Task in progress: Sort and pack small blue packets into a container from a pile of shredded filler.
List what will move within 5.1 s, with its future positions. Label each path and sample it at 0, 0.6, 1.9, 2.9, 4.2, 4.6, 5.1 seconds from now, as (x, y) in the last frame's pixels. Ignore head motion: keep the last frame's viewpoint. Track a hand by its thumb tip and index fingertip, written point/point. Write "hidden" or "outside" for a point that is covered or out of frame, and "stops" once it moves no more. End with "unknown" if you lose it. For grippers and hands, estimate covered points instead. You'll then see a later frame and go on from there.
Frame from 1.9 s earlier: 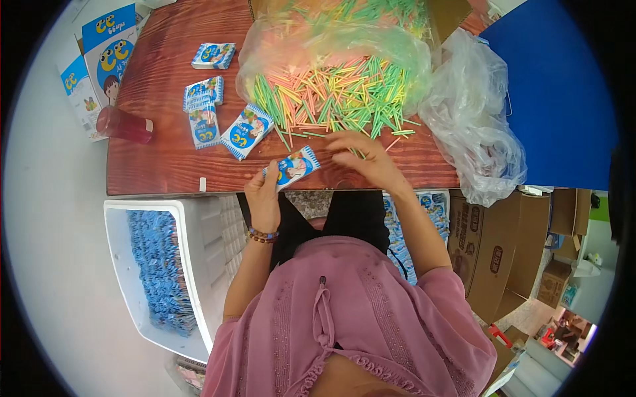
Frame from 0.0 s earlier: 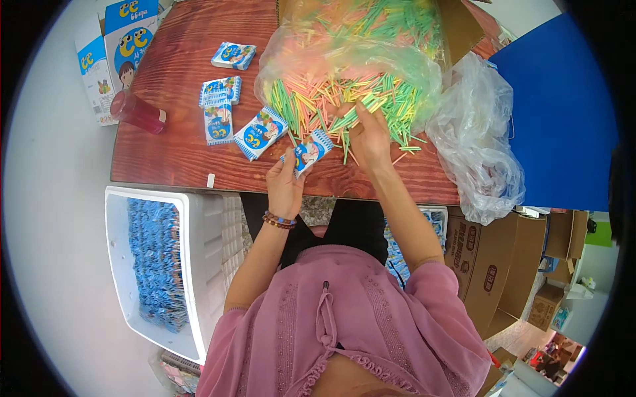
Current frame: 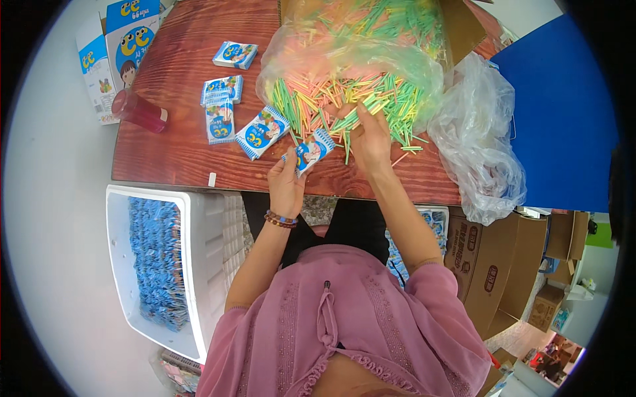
small blue and white candy packet: (312, 151) (312, 154) (300, 154) (304, 153) (315, 151) (307, 156) (274, 148)
bunch of green and yellow candy sticks: (359, 113) (344, 125) (310, 140) (315, 139) hidden hidden hidden
left hand: (289, 152)/(301, 150) (290, 151)/(301, 147) (278, 155)/(291, 150) (285, 155)/(295, 149) (286, 161)/(286, 147) (309, 167)/(305, 150) (277, 152)/(275, 146)
right hand: (361, 106)/(348, 109) (344, 121)/(329, 110) (374, 146)/(376, 143) (373, 148)/(380, 149) (330, 150)/(330, 140) (324, 151)/(317, 146) (317, 147)/(310, 143)

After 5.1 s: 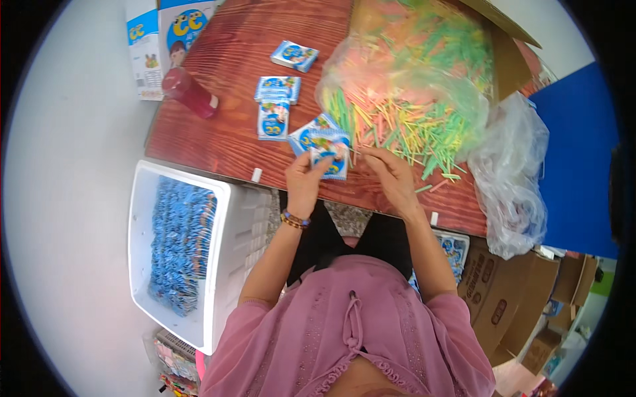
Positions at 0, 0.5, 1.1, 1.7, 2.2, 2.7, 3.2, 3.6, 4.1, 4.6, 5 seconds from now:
small blue and white candy packet: (329, 156) (273, 121) stops
small blue and white candy packet: (311, 132) (311, 132) (316, 136) (356, 157) (346, 168) (345, 176) stops
left hand: (328, 159)/(326, 154) (269, 115)/(270, 116) (303, 128)/(301, 121) (341, 151)/(341, 142) (337, 163)/(339, 159) (335, 171)/(338, 166) (339, 173)/(342, 172) (333, 166)/(340, 168) (330, 171)/(339, 174) stops
right hand: (367, 162)/(361, 156) (363, 178)/(359, 175) (364, 176)/(360, 172) (367, 152)/(365, 150) (362, 168)/(359, 167) (360, 171)/(360, 176) (357, 173)/(356, 176) (367, 188)/(367, 172) (452, 145)/(449, 135) (450, 140)/(441, 128) (451, 135)/(442, 123)

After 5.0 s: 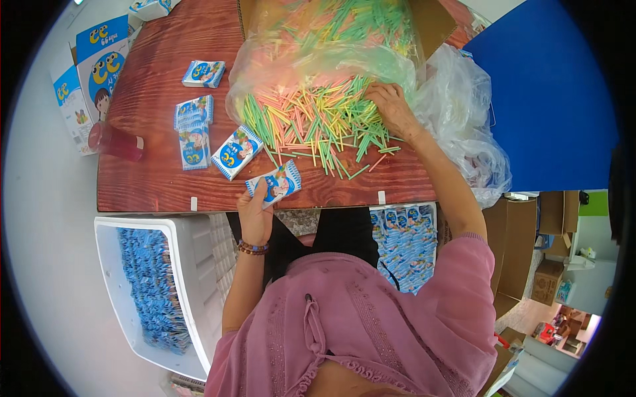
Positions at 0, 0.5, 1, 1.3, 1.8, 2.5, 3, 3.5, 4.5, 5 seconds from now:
small blue and white candy packet: (276, 184) (272, 182) (279, 168) (281, 167) (278, 165) (260, 162) (259, 157) (201, 168) (188, 157) (188, 157)
bunch of yellow and green candy sticks: hidden (373, 80) (331, 116) (322, 131) (310, 142) hidden hidden hidden hidden hidden
left hand: (261, 182)/(267, 179) (256, 180)/(266, 178) (262, 167)/(275, 166) (264, 168)/(276, 164) (265, 162)/(276, 155) (254, 159)/(268, 141) (261, 158)/(263, 143) (208, 167)/(208, 161) (231, 155)/(217, 147) (225, 153)/(219, 156)
right hand: (382, 107)/(368, 98) (370, 87)/(366, 82) (328, 108)/(313, 109) (319, 124)/(308, 121) (302, 140)/(288, 135) (283, 138)/(270, 117) (279, 150)/(276, 148) (271, 162)/(269, 161) (256, 139)/(268, 133) (252, 131)/(255, 124)

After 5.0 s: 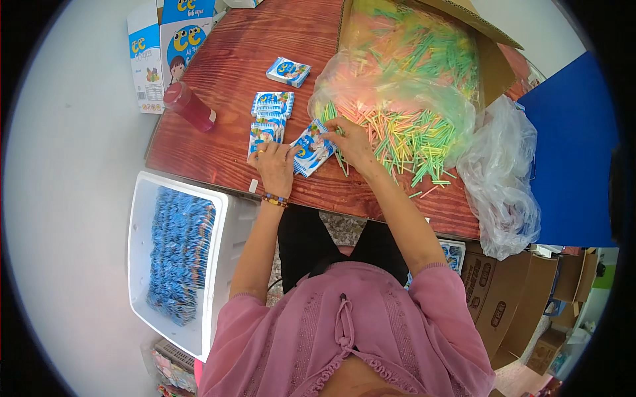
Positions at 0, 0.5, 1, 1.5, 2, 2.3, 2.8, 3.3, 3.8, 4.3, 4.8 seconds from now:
small blue and white candy packet: (310, 142) (310, 138) (321, 150) (337, 168) (339, 174) (346, 178) (341, 186) (341, 186) (342, 185) (338, 178) (357, 162)
bunch of mostly yellow candy sticks: hidden hidden hidden hidden hidden hidden hidden hidden hidden (449, 118) (405, 141)
left hand: (295, 148)/(289, 149) (291, 142)/(288, 134) (309, 148)/(312, 143) (325, 164)/(327, 158) (314, 167)/(323, 166) (326, 170)/(335, 170) (322, 177)/(329, 183) (322, 179)/(329, 182) (323, 178)/(330, 177) (319, 173)/(327, 173) (335, 162)/(342, 159)
right hand: (326, 135)/(329, 129) (331, 135)/(335, 125) (338, 148)/(332, 144) (357, 165)/(363, 172) (369, 177)/(366, 168) (359, 190)/(353, 175) (437, 147)/(435, 136) (439, 135)/(434, 127) (447, 136)/(438, 123) (442, 124)/(443, 116) (409, 135)/(390, 126)

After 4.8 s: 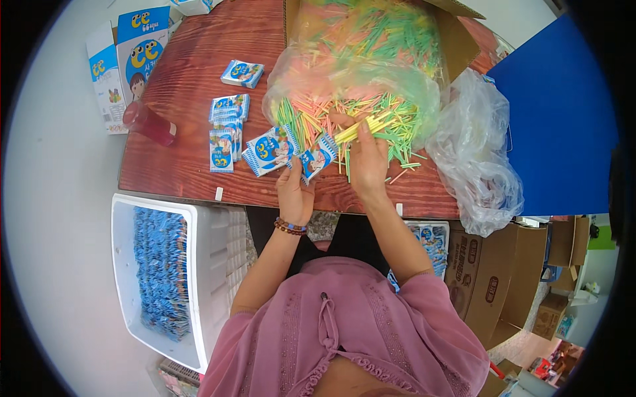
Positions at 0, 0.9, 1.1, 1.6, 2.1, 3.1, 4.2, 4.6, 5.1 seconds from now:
small blue and white candy packet: (317, 157) (316, 151) (319, 146) (328, 132) (330, 134) (338, 121) (295, 155) (269, 163) (225, 155)
bunch of mostly yellow candy sticks: (362, 128) (335, 132) (324, 130) hidden hidden hidden hidden hidden hidden
left hand: (294, 159)/(302, 156) (294, 150)/(300, 140) (295, 148)/(301, 139) (305, 134)/(313, 127) (310, 134)/(318, 127) (318, 130)/(327, 123) (297, 157)/(297, 149) (275, 168)/(273, 160) (214, 165)/(207, 157)
right hand: (364, 122)/(344, 116) (340, 129)/(324, 113) (343, 126)/(325, 109) (363, 109)/(347, 97) (342, 111)/(331, 98) (349, 119)/(344, 118) (309, 136)/(307, 128) (276, 145)/(276, 144) (226, 145)/(229, 142)

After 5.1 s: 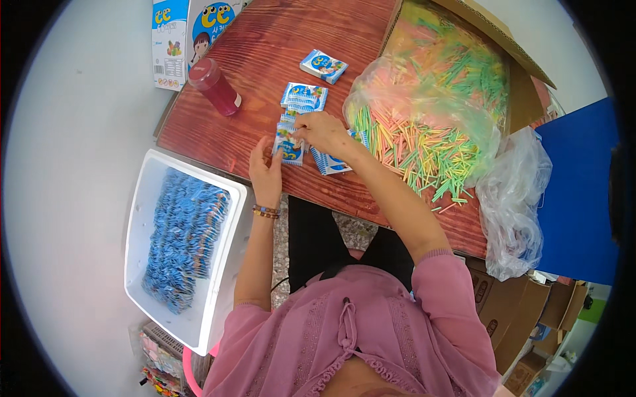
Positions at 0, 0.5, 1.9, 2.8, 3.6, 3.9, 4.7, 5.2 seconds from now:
small blue and white candy packet: (336, 158) (344, 149) (372, 187) (373, 190) (368, 195) (365, 197) (368, 197) (372, 185)
left hand: (277, 150)/(270, 139) (334, 153)/(322, 133) (366, 187)/(368, 182) (353, 182)/(362, 183) (351, 187)/(360, 192) (348, 190)/(356, 192) (353, 186)/(360, 189) (354, 180)/(364, 179)
right hand: (297, 133)/(299, 131) (366, 138)/(365, 132) (388, 183)/(386, 184) (385, 209)/(385, 194) (437, 149)/(436, 143) (444, 129)/(438, 119) stops

